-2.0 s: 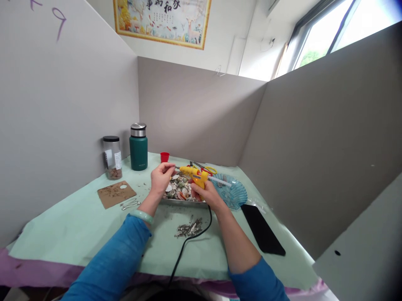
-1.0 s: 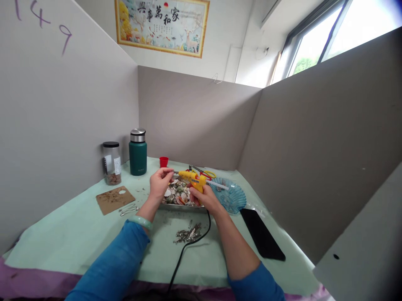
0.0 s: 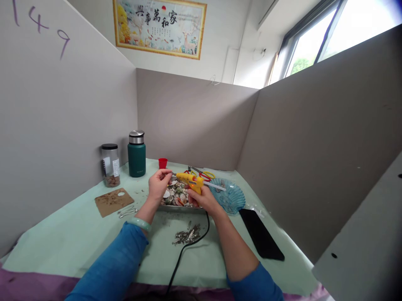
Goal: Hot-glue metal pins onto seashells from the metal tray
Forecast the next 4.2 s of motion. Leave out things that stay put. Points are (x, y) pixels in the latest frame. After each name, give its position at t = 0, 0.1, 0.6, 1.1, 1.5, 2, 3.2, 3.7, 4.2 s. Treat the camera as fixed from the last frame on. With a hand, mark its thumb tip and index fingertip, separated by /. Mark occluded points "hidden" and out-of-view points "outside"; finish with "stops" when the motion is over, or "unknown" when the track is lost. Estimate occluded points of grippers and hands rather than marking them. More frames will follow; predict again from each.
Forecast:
yellow hot glue gun: (193, 180) (193, 180) (193, 179) (193, 179) (193, 179) (193, 180) (193, 180) (193, 189) (187, 196)
right hand: (188, 190)/(186, 190) (188, 190)/(186, 190) (188, 190)/(186, 190) (188, 190)/(186, 189) (188, 190)/(186, 189) (188, 190)/(186, 189) (188, 190)/(186, 189) (191, 194)/(194, 188) (185, 191)/(187, 190)

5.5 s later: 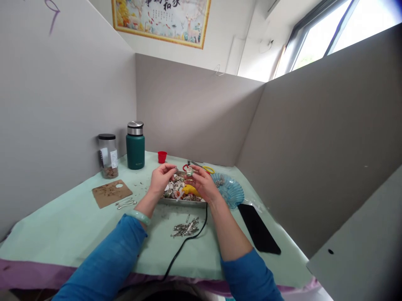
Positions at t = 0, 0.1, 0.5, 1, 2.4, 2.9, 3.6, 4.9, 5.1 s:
small metal pin: (177, 169) (178, 170) (181, 172) (182, 172) (183, 173) stops
left hand: (177, 169)/(176, 168) (178, 170)/(177, 169) (182, 173)/(180, 172) (182, 173)/(180, 172) (185, 174)/(181, 174) stops
right hand: (193, 174)/(192, 167) (193, 174)/(191, 168) (188, 176)/(188, 169) (192, 171)/(192, 171) (186, 178)/(185, 172) (186, 179)/(185, 172) (188, 178)/(187, 172) (187, 180)/(185, 174) (187, 180)/(185, 175)

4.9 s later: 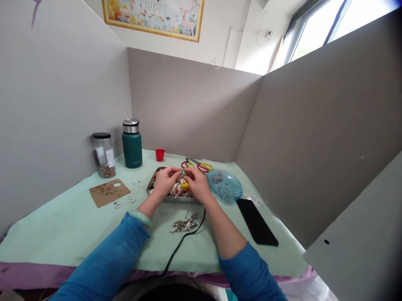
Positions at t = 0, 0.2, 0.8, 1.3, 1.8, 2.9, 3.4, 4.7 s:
right hand: (185, 177)/(183, 172) (185, 177)/(183, 172) (185, 177)/(183, 172) (186, 175)/(184, 169) (186, 175)/(184, 169) (187, 177)/(183, 172) (191, 170)/(191, 167) (187, 171)/(185, 171)

